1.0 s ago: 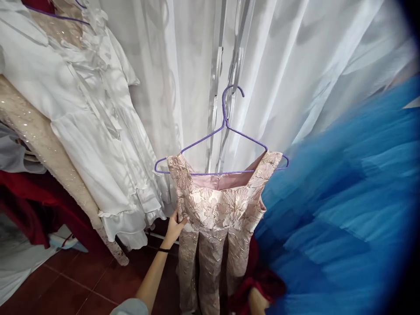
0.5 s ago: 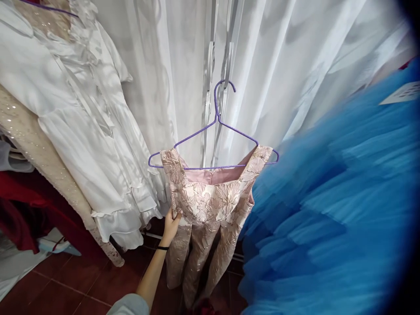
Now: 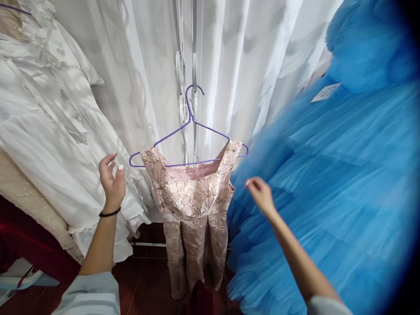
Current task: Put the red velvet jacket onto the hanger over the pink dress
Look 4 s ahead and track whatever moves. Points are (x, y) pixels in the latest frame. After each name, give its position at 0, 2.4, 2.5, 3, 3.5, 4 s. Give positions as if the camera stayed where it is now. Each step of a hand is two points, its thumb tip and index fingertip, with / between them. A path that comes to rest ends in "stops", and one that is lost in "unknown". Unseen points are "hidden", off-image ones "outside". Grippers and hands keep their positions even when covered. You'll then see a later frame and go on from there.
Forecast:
pink floral brocade dress: (194, 214) (187, 266) (185, 254) (176, 230) (197, 213) (206, 207)
left hand: (126, 167)/(120, 156) (160, 258)/(159, 254) (150, 240)/(149, 233) (132, 164)/(127, 154) (153, 153)/(151, 156) (151, 158)/(154, 155)

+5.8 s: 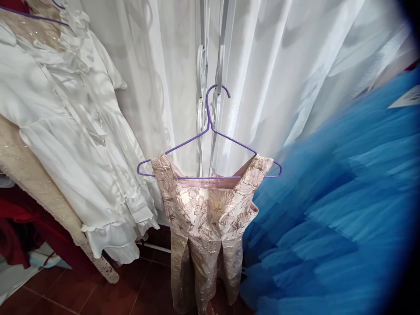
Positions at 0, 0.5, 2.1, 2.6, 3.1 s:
red velvet jacket: hidden (197, 313) (93, 203) (160, 169) (178, 198)

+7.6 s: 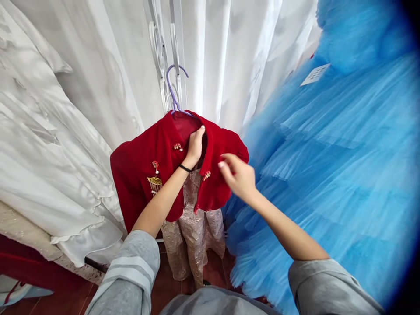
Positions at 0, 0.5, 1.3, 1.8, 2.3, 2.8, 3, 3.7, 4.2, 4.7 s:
red velvet jacket: hidden (196, 167) (186, 168) (183, 171) (187, 172) (181, 169) (183, 168) (182, 172) (189, 164) (188, 168)
right hand: (221, 162)/(222, 157) (252, 138)/(262, 152) (229, 160)/(237, 145) (213, 135)/(215, 123) (167, 150)/(172, 154) (180, 150)/(184, 160) (180, 150)/(182, 159) (200, 150)/(197, 141) (183, 185)/(196, 169) (204, 190)/(214, 203)

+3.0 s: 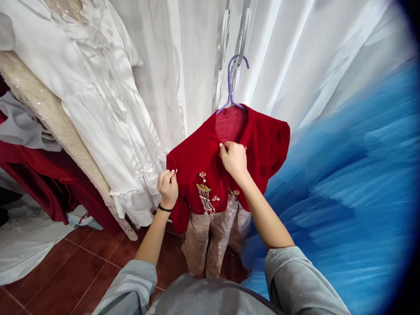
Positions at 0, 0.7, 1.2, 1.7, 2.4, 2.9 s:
left hand: (173, 171)/(174, 172) (211, 119)/(210, 112) (217, 163)/(233, 150) (210, 151)/(217, 151) (221, 146)/(229, 134) (201, 157)/(199, 159)
right hand: (221, 144)/(221, 153) (245, 146)/(243, 137) (216, 178)/(234, 166) (241, 187)/(249, 204) (189, 173)/(195, 164) unknown

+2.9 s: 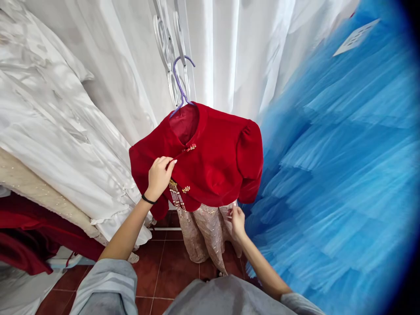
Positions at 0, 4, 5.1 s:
pink floral brocade dress: (209, 229) (193, 200) hidden
left hand: (175, 161)/(175, 163) (140, 142)/(143, 141) unknown

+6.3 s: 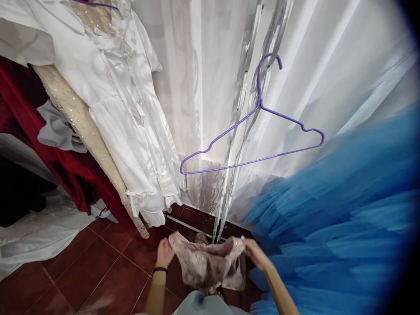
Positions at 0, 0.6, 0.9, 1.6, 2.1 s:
pink floral brocade dress: hidden (217, 246) (223, 238) (234, 213) (240, 203)
purple wire hanger: (259, 111) (259, 111) (259, 111) (252, 110) (250, 110)

